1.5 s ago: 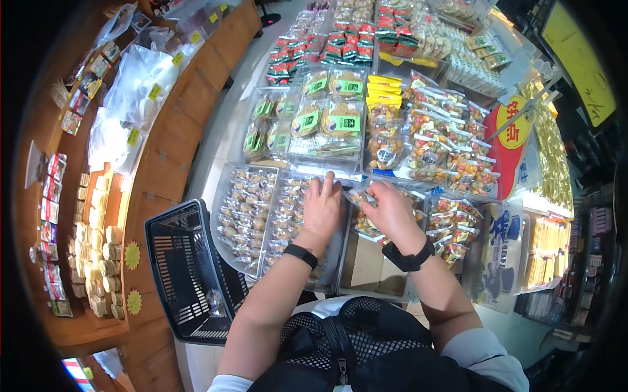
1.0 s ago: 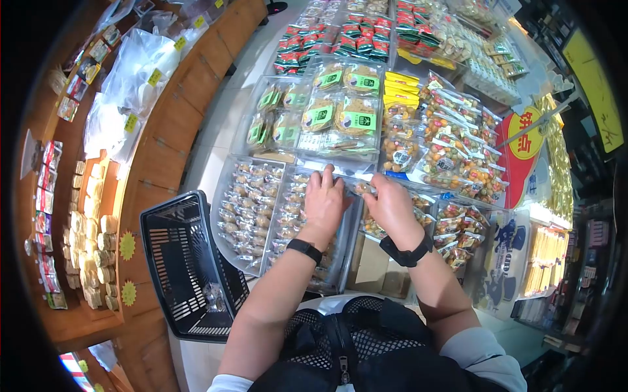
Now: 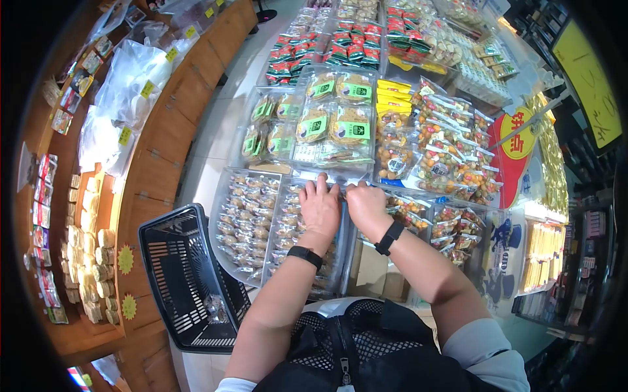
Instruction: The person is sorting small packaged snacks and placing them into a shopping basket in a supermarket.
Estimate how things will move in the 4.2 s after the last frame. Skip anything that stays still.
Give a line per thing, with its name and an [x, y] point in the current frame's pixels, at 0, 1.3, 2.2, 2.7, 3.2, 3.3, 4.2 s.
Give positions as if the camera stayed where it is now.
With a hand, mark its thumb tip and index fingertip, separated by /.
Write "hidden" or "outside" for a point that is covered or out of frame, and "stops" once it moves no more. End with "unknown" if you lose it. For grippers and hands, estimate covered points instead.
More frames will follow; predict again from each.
small clear-wrapped pastry: [344, 193] [340, 194] [338, 227] [351, 201] [340, 199] [339, 201] hidden
left hand: [335, 200]/[335, 189] [338, 206]/[332, 184] [329, 235]/[327, 226] [336, 229]/[341, 216] [334, 230]/[335, 215] [335, 230]/[335, 214] [264, 232]/[258, 214]
right hand: [353, 198]/[354, 196] [351, 197]/[352, 194] [348, 236]/[349, 226] [356, 209]/[362, 198] [347, 206]/[350, 196] [348, 207]/[348, 197] [342, 209]/[343, 201]

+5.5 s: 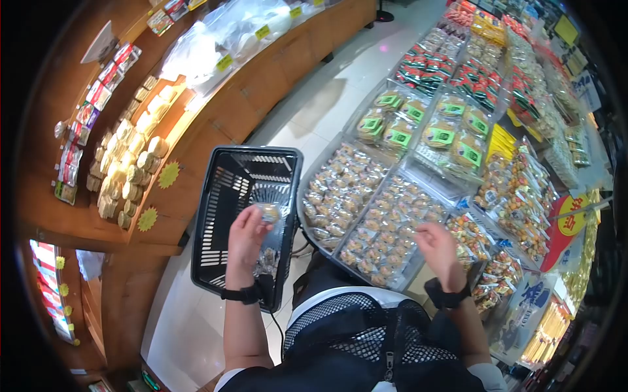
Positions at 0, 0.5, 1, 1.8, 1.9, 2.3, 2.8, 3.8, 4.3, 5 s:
small clear-wrapped pastry: [269, 212] [416, 240] [459, 231] [430, 217] [430, 217] [429, 215] hidden hidden hidden hidden
small clear-wrapped pastry: hidden hidden hidden hidden hidden hidden hidden hidden [343, 209] [415, 241]
small clear-wrapped pastry: hidden hidden hidden hidden hidden hidden hidden hidden [332, 222] [376, 236]
left hand: [258, 210]/[263, 206] [408, 246]/[409, 233] [420, 246]/[431, 234] [415, 243]/[422, 232] [415, 243]/[422, 231] [414, 245]/[423, 232] [261, 197]/[257, 190] [262, 240]/[262, 240] [336, 207]/[347, 200] [406, 248]/[405, 243]
right hand: [414, 236]/[418, 231] [418, 247]/[419, 230] [455, 238]/[462, 229] [430, 223]/[436, 210] [430, 224]/[436, 209] [435, 221]/[434, 216] [432, 223]/[432, 213] [430, 231]/[431, 231] [391, 235]/[395, 206] [414, 254]/[415, 237]

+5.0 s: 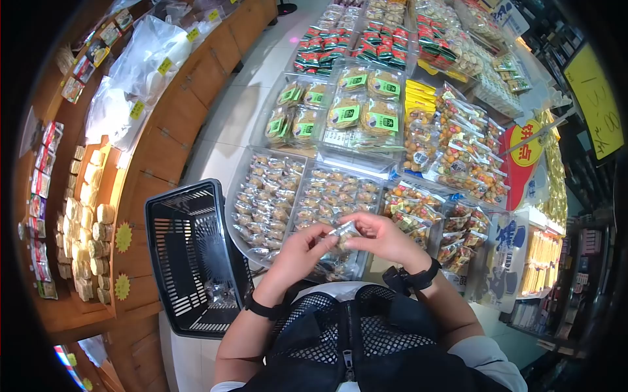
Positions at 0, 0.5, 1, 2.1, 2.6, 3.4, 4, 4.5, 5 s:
small clear-wrapped pastry: [344, 234] [369, 210] [359, 209] hidden hidden hidden hidden hidden hidden
small clear-wrapped pastry: [302, 242] [334, 239] [326, 239] [348, 230] [372, 217] [360, 220] [357, 220] hidden hidden
left hand: [337, 244]/[335, 238] [340, 245]/[337, 232] [335, 244]/[331, 233] [335, 221]/[341, 226] [352, 246]/[359, 233] [351, 244]/[355, 230] [350, 247]/[356, 232] [342, 263]/[354, 246] [224, 247]/[219, 238]
right hand: [347, 248]/[344, 229] [369, 215]/[375, 207] [361, 217]/[364, 200] [346, 239]/[343, 220] [376, 218]/[380, 212] [360, 226]/[366, 213] [365, 227]/[363, 218] [365, 228]/[359, 219] [363, 223]/[360, 215]

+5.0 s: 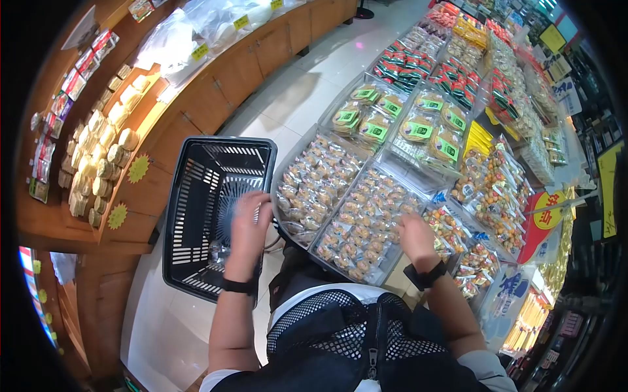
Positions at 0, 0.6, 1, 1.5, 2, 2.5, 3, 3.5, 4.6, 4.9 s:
small clear-wrapped pastry: hidden hidden hidden [211, 227] [351, 226] [397, 243] [395, 241] [418, 237] [396, 234] [392, 237]
left hand: [270, 209]/[268, 199] [234, 249]/[223, 234] [232, 247]/[219, 238] [217, 230]/[198, 220] [354, 242]/[350, 203] [394, 255]/[396, 232] [391, 234]/[391, 245] [384, 265]/[394, 253] [377, 263]/[386, 251] [376, 263]/[385, 250]
right hand: [403, 232]/[401, 224] [388, 216]/[392, 210] [389, 216]/[391, 208] [394, 215]/[394, 210] [374, 230]/[377, 226] [413, 238]/[409, 234] [404, 244]/[404, 240] [419, 239]/[426, 235] [398, 244]/[399, 232] [399, 247]/[395, 238]

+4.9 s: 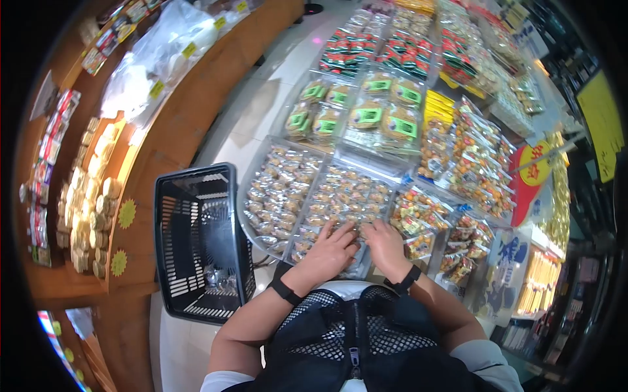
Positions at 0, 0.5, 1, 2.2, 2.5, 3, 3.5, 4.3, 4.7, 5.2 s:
small clear-wrapped pastry: hidden hidden hidden [296, 230] [350, 232] [359, 233] [367, 241] [362, 236] hidden hidden
small clear-wrapped pastry: hidden hidden hidden [282, 257] [326, 262] hidden hidden hidden [333, 246] [351, 244]
left hand: [351, 260]/[358, 246] [211, 224]/[207, 222] [227, 273]/[211, 262] [282, 244]/[288, 221] [336, 250]/[343, 224] [349, 240]/[347, 226] [343, 263]/[350, 254] [343, 261]/[349, 251] [339, 238]/[337, 219] [347, 235]/[347, 230]
right hand: [372, 240]/[366, 231] [370, 240]/[369, 233] [368, 238]/[366, 230] [336, 234]/[338, 226] [357, 236]/[359, 231] [364, 244]/[365, 226] [370, 249]/[377, 237] [365, 255]/[365, 240] [370, 252]/[370, 243] [363, 252]/[356, 234]

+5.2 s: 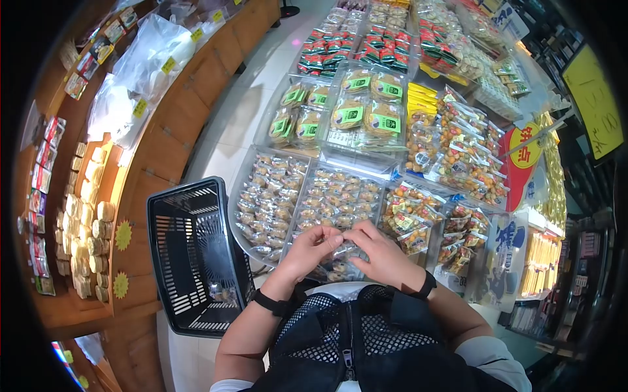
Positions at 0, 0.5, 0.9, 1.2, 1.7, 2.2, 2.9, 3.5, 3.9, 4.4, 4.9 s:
small clear-wrapped pastry: [343, 248] [345, 244] [360, 249] [360, 249] [351, 254] [351, 256] [352, 255] hidden hidden hidden hidden
small clear-wrapped pastry: hidden hidden hidden hidden hidden hidden hidden hidden hidden [218, 259] [208, 236]
left hand: [338, 239]/[338, 234] [337, 240]/[335, 237] [348, 250]/[349, 243] [338, 258]/[343, 253] [335, 257]/[337, 251] [334, 256]/[336, 251] [333, 256]/[336, 251] [209, 222]/[208, 220] [222, 284]/[204, 282] [222, 267]/[215, 260] [206, 242]/[200, 230]
right hand: [356, 254]/[348, 238] [353, 248]/[352, 241] [365, 258]/[369, 246] [364, 254]/[372, 247] [358, 259]/[360, 247] [360, 262]/[358, 250] [363, 257]/[362, 255] [362, 259]/[365, 255] [360, 259]/[362, 253] [359, 258]/[358, 251] [353, 254]/[354, 245]

